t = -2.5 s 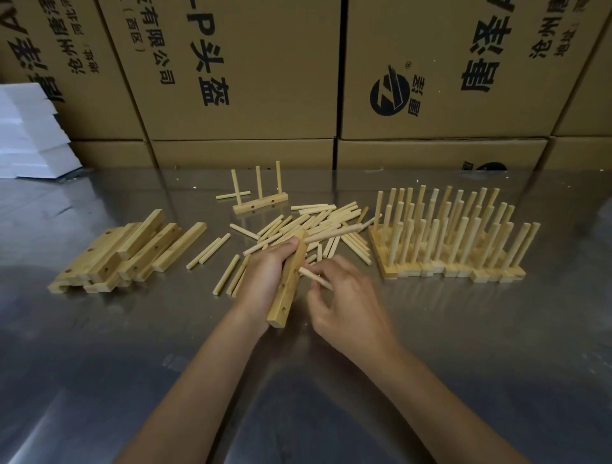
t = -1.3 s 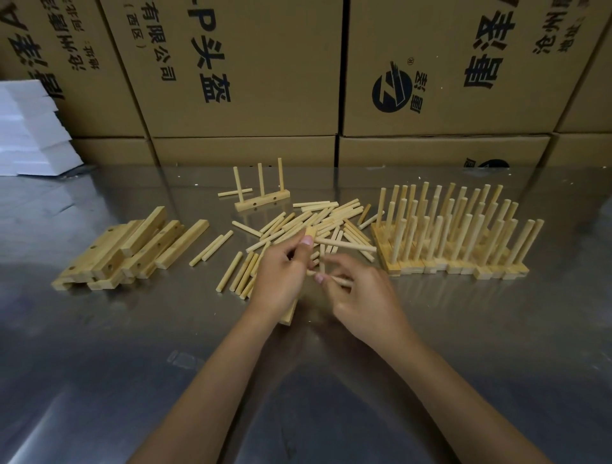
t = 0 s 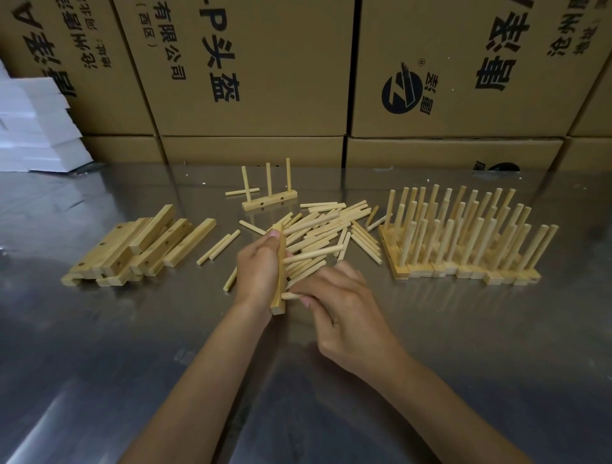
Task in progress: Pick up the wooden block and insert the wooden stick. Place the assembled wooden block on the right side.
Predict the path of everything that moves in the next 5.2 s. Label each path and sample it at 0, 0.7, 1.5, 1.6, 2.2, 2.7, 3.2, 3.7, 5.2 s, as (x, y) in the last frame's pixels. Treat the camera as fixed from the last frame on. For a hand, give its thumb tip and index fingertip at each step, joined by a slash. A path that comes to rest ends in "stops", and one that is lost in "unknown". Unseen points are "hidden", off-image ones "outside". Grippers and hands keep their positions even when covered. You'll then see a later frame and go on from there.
wooden block with holes: (278, 270) (277, 266) (246, 223) (251, 213) (271, 207) (263, 209) stops
wooden block with holes: (189, 242) (189, 242) (189, 242) (189, 242) (189, 242) (199, 224) (208, 206) (309, 277) (308, 291)
thin wooden stick: (313, 255) (311, 251) (254, 196) (255, 186) (264, 185) stops
thin wooden stick: (295, 297) (306, 289) (284, 204) (282, 193) (285, 179) stops
left hand: (277, 232)/(291, 237) (270, 228)/(276, 224) (229, 214)/(205, 210) (237, 208)/(214, 202) (255, 214)/(243, 217) (205, 224)/(194, 220) (207, 207)/(199, 203) (302, 240)/(327, 256) (324, 258)/(332, 252)
right hand: (306, 297)/(289, 291) (306, 292)/(297, 270) (348, 270)/(345, 252) (351, 269)/(345, 253) (349, 265)/(342, 258) (349, 269)/(342, 263) (354, 275)/(344, 272) (344, 276)/(345, 248) (361, 266)/(353, 267)

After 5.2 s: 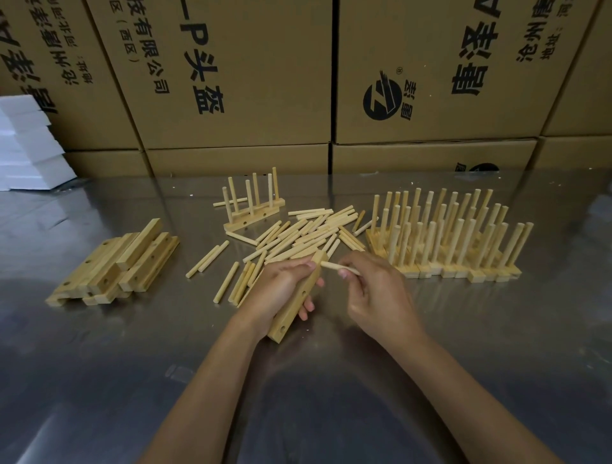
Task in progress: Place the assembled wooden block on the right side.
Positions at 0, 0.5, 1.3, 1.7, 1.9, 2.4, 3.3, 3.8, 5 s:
wooden block with holes: (295, 299) (295, 300) (268, 281) (269, 284) (276, 285) (286, 285) (278, 283) (279, 286) (281, 279)
thin wooden stick: (341, 269) (346, 274) (305, 237) (307, 242) (318, 244) (331, 247) (321, 243) (324, 248) (323, 236)
thin wooden stick: hidden hidden hidden (333, 284) (314, 280) (314, 281) (307, 277) (312, 281) (318, 273)
left hand: (312, 265)/(320, 258) (314, 266)/(323, 262) (270, 248)/(275, 243) (275, 251)/(279, 246) (283, 251)/(288, 247) (296, 247)/(298, 241) (285, 250)/(290, 244) (288, 252)/(292, 247) (287, 243)/(288, 236)
right hand: (348, 271)/(341, 273) (344, 274)/(339, 272) (331, 289)/(318, 261) (339, 284)/(332, 284) (316, 283)/(307, 277) (311, 283)/(300, 272) (313, 284)/(304, 272) (314, 284)/(303, 276) (316, 258)/(316, 281)

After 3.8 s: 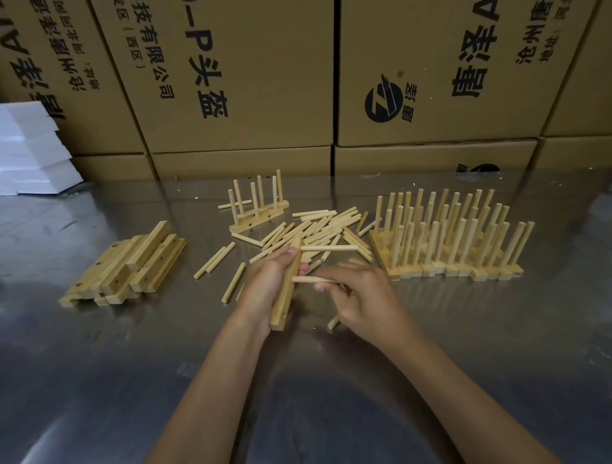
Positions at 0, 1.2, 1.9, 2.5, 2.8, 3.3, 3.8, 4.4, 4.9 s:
wooden block with holes: (287, 285) (289, 278) (267, 274) (269, 274) (272, 273) (276, 274) (284, 269) (380, 291) (431, 282)
thin wooden stick: (329, 248) (328, 237) (296, 227) (298, 229) (303, 226) (308, 228) (307, 216) (350, 259) (404, 261)
thin wooden stick: (318, 280) (325, 272) (298, 256) (301, 259) (305, 259) (308, 261) (315, 249) (387, 260) (440, 258)
thin wooden stick: (334, 322) (334, 322) (299, 295) (300, 297) (304, 298) (309, 300) (330, 285) (424, 262) (477, 254)
left hand: (295, 252)/(298, 247) (293, 243)/(294, 236) (267, 243)/(275, 242) (269, 242)/(277, 240) (271, 239)/(280, 238) (273, 241)/(280, 239) (274, 239)/(284, 235) (355, 296)/(344, 291) (387, 286)/(389, 276)
right hand: (321, 283)/(310, 275) (323, 258)/(322, 279) (308, 313)/(311, 308) (304, 299)/(290, 296) (304, 299)/(293, 299) (303, 297)/(298, 303) (288, 299)/(292, 304) (415, 297)/(422, 293) (394, 341)/(405, 349)

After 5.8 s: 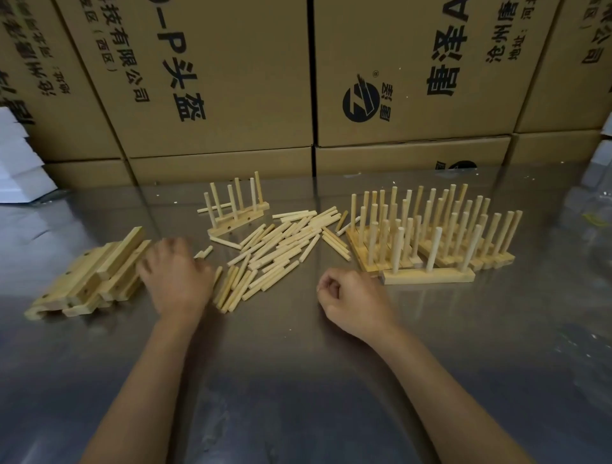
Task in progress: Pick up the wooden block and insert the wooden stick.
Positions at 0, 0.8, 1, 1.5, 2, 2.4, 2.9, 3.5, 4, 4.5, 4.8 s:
wooden block with holes: hidden hidden (187, 258) (203, 264) (207, 265) (205, 253) (248, 276) (268, 289) (276, 294) (272, 288) (264, 288)
wooden block with holes: hidden hidden (158, 255) (166, 257) (177, 276) stops
wooden block with holes: hidden hidden (151, 251) (156, 256) (164, 277) stops
thin wooden stick: hidden hidden hidden hidden hidden (317, 278) (321, 255) (323, 253) (330, 258) (319, 251) (309, 253)
thin wooden stick: hidden hidden hidden hidden hidden (263, 302) (263, 302) (263, 302) (263, 302) (263, 302) (372, 342)
left hand: (196, 265)/(183, 246) (167, 274)/(147, 260) (178, 266)/(166, 266) (215, 272)/(196, 262) (212, 272)/(204, 268) (208, 259)/(199, 241) (255, 248)/(271, 236) (287, 253)/(303, 249) (290, 256)/(300, 248) (282, 253)/(289, 243) (273, 255)/(278, 245)
right hand: (321, 287)/(320, 294) (322, 294)/(319, 298) (322, 294)/(319, 298) (308, 297)/(303, 304) (272, 291)/(271, 281) (320, 282)/(323, 268) (305, 261)/(317, 255) (308, 258)/(307, 250) (315, 261)/(318, 251) (322, 252)/(334, 243) (369, 313)/(389, 331)

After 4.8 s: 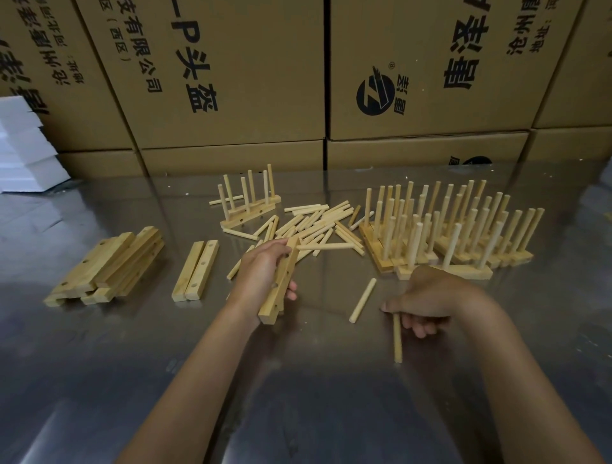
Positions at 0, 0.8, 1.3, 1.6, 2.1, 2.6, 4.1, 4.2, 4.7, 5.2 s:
wooden block with holes: (279, 281) (282, 280) (286, 281) (287, 277) (298, 251) (261, 247) (262, 266) (258, 266) (257, 266) (285, 248)
thin wooden stick: (325, 247) (330, 245) (332, 246) (328, 238) (292, 198) (256, 199) (278, 212) (273, 213) (274, 214) (278, 197)
thin wooden stick: (397, 337) (311, 275) (308, 278) (319, 269) (324, 221) (282, 217) (286, 237) (282, 238) (281, 240) (306, 217)
thin wooden stick: hidden hidden hidden hidden hidden (305, 274) (296, 270) (295, 271) (293, 275) (337, 241)
left hand: (289, 248)/(294, 239) (290, 245)/(300, 240) (292, 242)/(303, 235) (287, 237)/(296, 228) (275, 233)/(267, 218) (238, 231)/(231, 219) (244, 238)/(252, 228) (242, 239)/(247, 228) (238, 237)/(242, 225) (261, 233)/(257, 221)
right hand: (385, 308)/(406, 327) (310, 279)/(301, 275) (313, 279)/(294, 282) (308, 269)/(305, 252) (325, 250)/(319, 263) (312, 286)/(301, 247) (296, 259)/(308, 266) (295, 261)/(303, 264) (293, 269)/(292, 268) (302, 275)/(306, 277)

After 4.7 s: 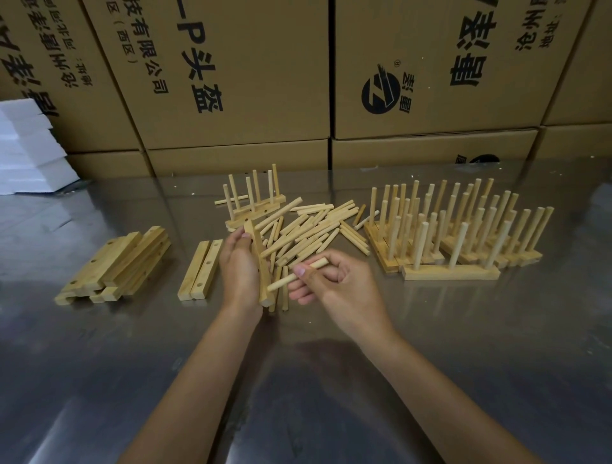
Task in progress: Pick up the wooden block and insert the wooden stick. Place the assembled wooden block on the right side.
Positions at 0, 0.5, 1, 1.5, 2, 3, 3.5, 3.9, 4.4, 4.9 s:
wooden block with holes: (261, 265) (290, 247) (357, 273) (404, 287) (439, 283) stops
wooden block with holes: (208, 269) (208, 269) (208, 269) (208, 269) (208, 269) (224, 242) (299, 253) (298, 255) (298, 258) (278, 270)
thin wooden stick: (278, 213) (282, 197) (327, 233) hidden hidden (403, 254) stops
thin wooden stick: (285, 239) (310, 216) (367, 239) (406, 247) (444, 255) stops
thin wooden stick: (297, 275) (342, 241) (405, 244) (444, 249) (482, 253) stops
thin wooden stick: hidden hidden hidden hidden hidden (315, 274) (328, 240) (342, 249) (346, 257) (340, 253)
left hand: (243, 237)/(247, 225) (266, 233)/(262, 221) (335, 278)/(327, 266) (393, 291)/(379, 278) (316, 246)/(329, 240) (236, 242)/(218, 242) (320, 259)/(320, 229) (318, 257)/(326, 224) (318, 262)/(329, 229) (308, 257)/(317, 231)
right hand: (297, 268)/(296, 267) (307, 274)/(310, 277) (438, 232)/(415, 228) (448, 214)/(422, 208) (363, 246)/(346, 241) (330, 284)/(325, 282) (337, 254)/(327, 236) (341, 253)/(333, 241) (341, 255)/(333, 254) (330, 246)/(336, 235)

